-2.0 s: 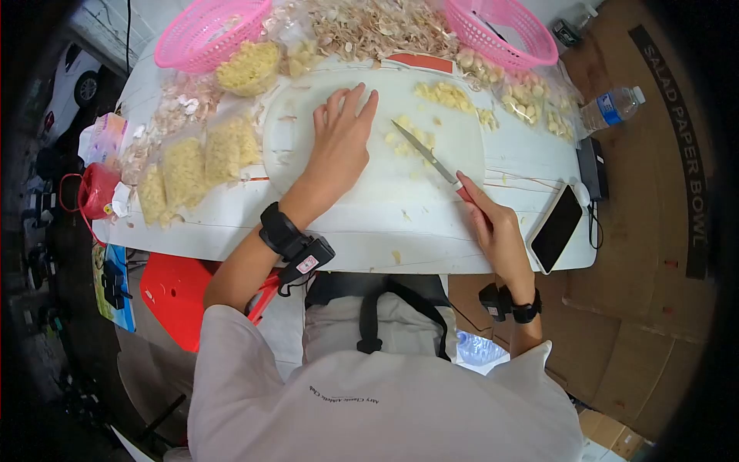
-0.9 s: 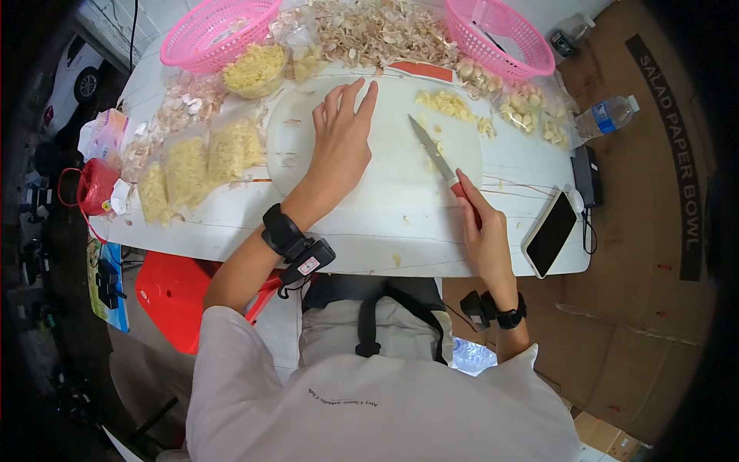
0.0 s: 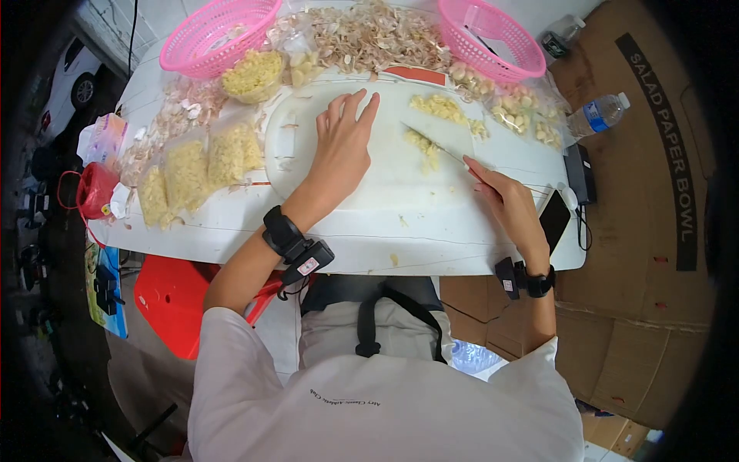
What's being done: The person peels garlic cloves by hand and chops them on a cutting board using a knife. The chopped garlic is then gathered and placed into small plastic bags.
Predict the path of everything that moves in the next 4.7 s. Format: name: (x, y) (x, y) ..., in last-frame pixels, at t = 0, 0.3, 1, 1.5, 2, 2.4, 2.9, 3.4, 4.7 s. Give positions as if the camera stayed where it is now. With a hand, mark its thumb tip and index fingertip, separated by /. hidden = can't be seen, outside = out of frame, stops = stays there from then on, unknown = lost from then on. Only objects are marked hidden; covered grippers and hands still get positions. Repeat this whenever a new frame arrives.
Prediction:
knife with red handle: (455, 158) (475, 173) (443, 170) (451, 199) (451, 162) (450, 165) (469, 184) (477, 195) (470, 160)
right hand: (481, 187)/(471, 158) (492, 209)/(492, 177) (462, 200)/(458, 170) (474, 231)/(471, 203) (468, 192)/(466, 166) (466, 189)/(467, 164) (485, 216)/(487, 198) (503, 223)/(499, 201) (481, 189)/(482, 160)

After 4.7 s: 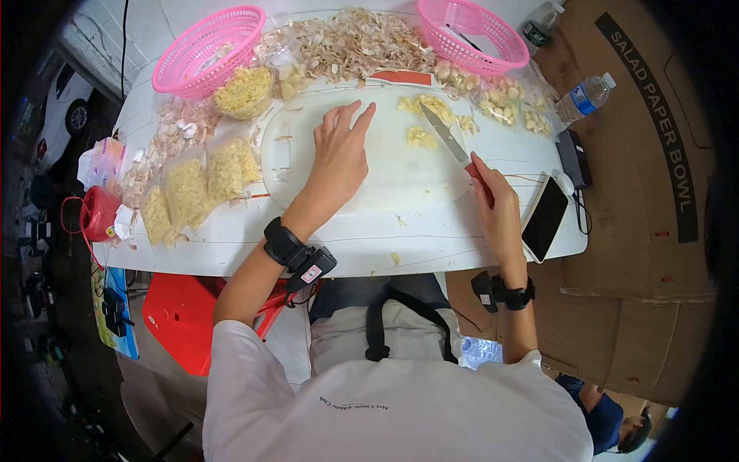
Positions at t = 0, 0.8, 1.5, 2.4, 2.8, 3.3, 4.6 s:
knife with red handle: (461, 155) (443, 153) (437, 160) (434, 157) (443, 154) (431, 154) (429, 156)
right hand: (475, 182)/(473, 154) (460, 183)/(458, 149) (452, 193)/(449, 155) (451, 193)/(443, 152) (455, 187)/(447, 146) (445, 181)/(439, 142) (443, 185)/(435, 145)

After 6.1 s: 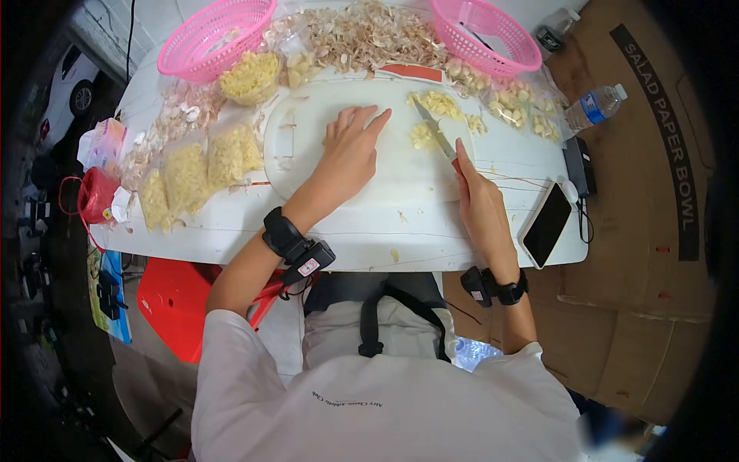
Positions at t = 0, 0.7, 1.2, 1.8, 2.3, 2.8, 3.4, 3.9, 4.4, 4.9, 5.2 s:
knife with red handle: (448, 149) (442, 155) (427, 162) (442, 162) (433, 164) (427, 164) (422, 163) (419, 165) (448, 156) (439, 157) (452, 152)
right hand: (461, 177)/(460, 139) (454, 185)/(456, 142) (447, 207)/(438, 158) (454, 192)/(453, 153) (447, 197)/(445, 157) (440, 196)/(442, 153) (435, 194)/(436, 152) (431, 198)/(428, 158) (459, 186)/(462, 147) (455, 194)/(448, 152) (464, 182)/(465, 142)

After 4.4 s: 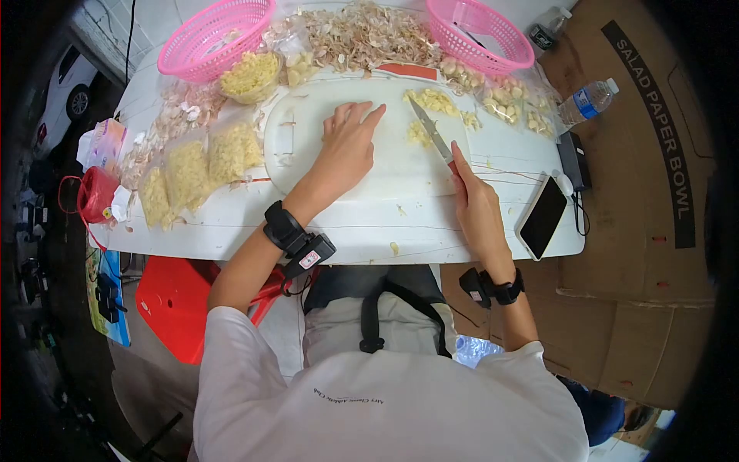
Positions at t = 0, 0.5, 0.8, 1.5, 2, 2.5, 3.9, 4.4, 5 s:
knife with red handle: (445, 150) (435, 152) (448, 146) (449, 148) (454, 145) (452, 148) (425, 148) (444, 147) (444, 150)
right hand: (455, 179)/(457, 141) (451, 187)/(444, 147) (460, 175)/(460, 136) (461, 178)/(460, 143) (466, 173)/(466, 139) (465, 176)/(463, 142) (440, 181)/(435, 142) (453, 175)/(455, 139) (459, 180)/(458, 143)

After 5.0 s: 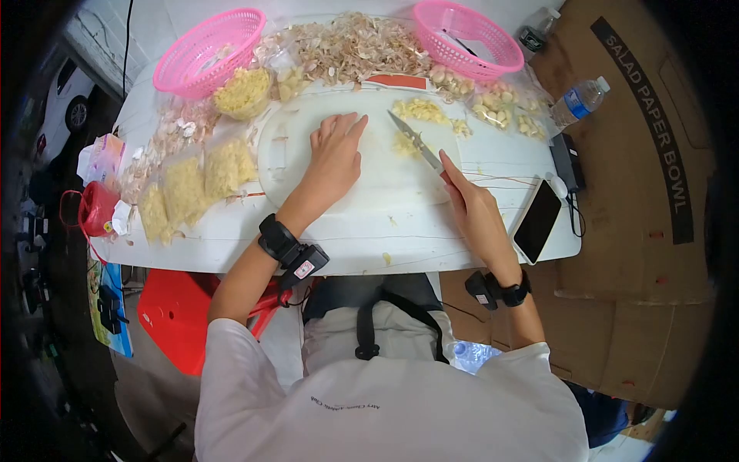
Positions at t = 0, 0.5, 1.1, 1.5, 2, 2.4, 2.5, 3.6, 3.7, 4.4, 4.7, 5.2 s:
knife with red handle: (433, 159) (441, 142) (446, 137) (443, 144) (444, 144) (454, 152) (459, 154) (466, 143) (464, 145) (462, 150) (478, 155) (462, 162)
small bunch of garlic pieces: (406, 143) (421, 125) (427, 120) (421, 117) (428, 118) (434, 120) (441, 122) (443, 119) (443, 119) (422, 118) stops
right hand: (449, 188)/(446, 152) (461, 170)/(452, 136) (468, 163)/(459, 128) (472, 165)/(465, 147) (467, 158)/(454, 158) (475, 165)/(460, 165) (480, 170)/(464, 169) (481, 173)/(481, 145) (482, 176)/(480, 147) (492, 186)/(483, 156) (494, 188)/(497, 163) (476, 195)/(481, 171)

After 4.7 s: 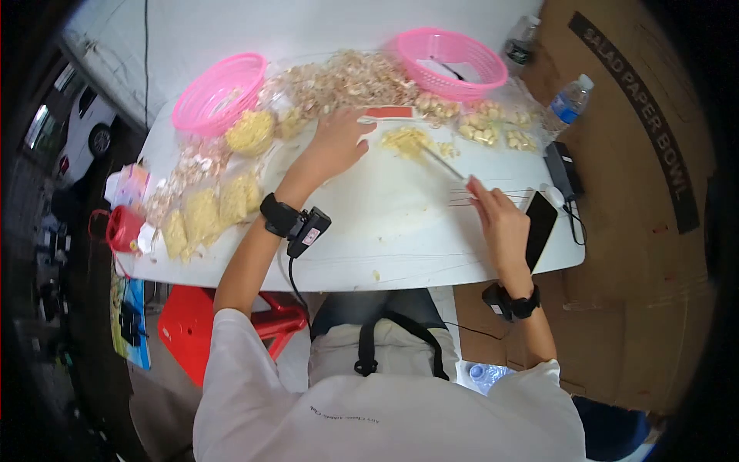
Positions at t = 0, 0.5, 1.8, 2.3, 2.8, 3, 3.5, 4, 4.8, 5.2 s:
knife with red handle: (456, 173) (442, 182) (433, 191) (405, 201) (394, 200) (393, 200) (387, 191) (403, 200) (387, 198) (396, 208)
peeled garlic clove: (326, 178) (326, 178) (368, 185) (373, 182) stops
left hand: (352, 144)/(372, 128) (318, 172)/(326, 158) (373, 185)/(369, 176) stops
right hand: (476, 203)/(475, 178) (457, 211)/(461, 188) (449, 223)/(451, 198) (421, 234)/(420, 201) (411, 234)/(408, 201) (410, 237)/(406, 203) (409, 235)/(396, 195) (416, 231)/(415, 199) (403, 237)/(395, 201) (416, 248)/(407, 212)

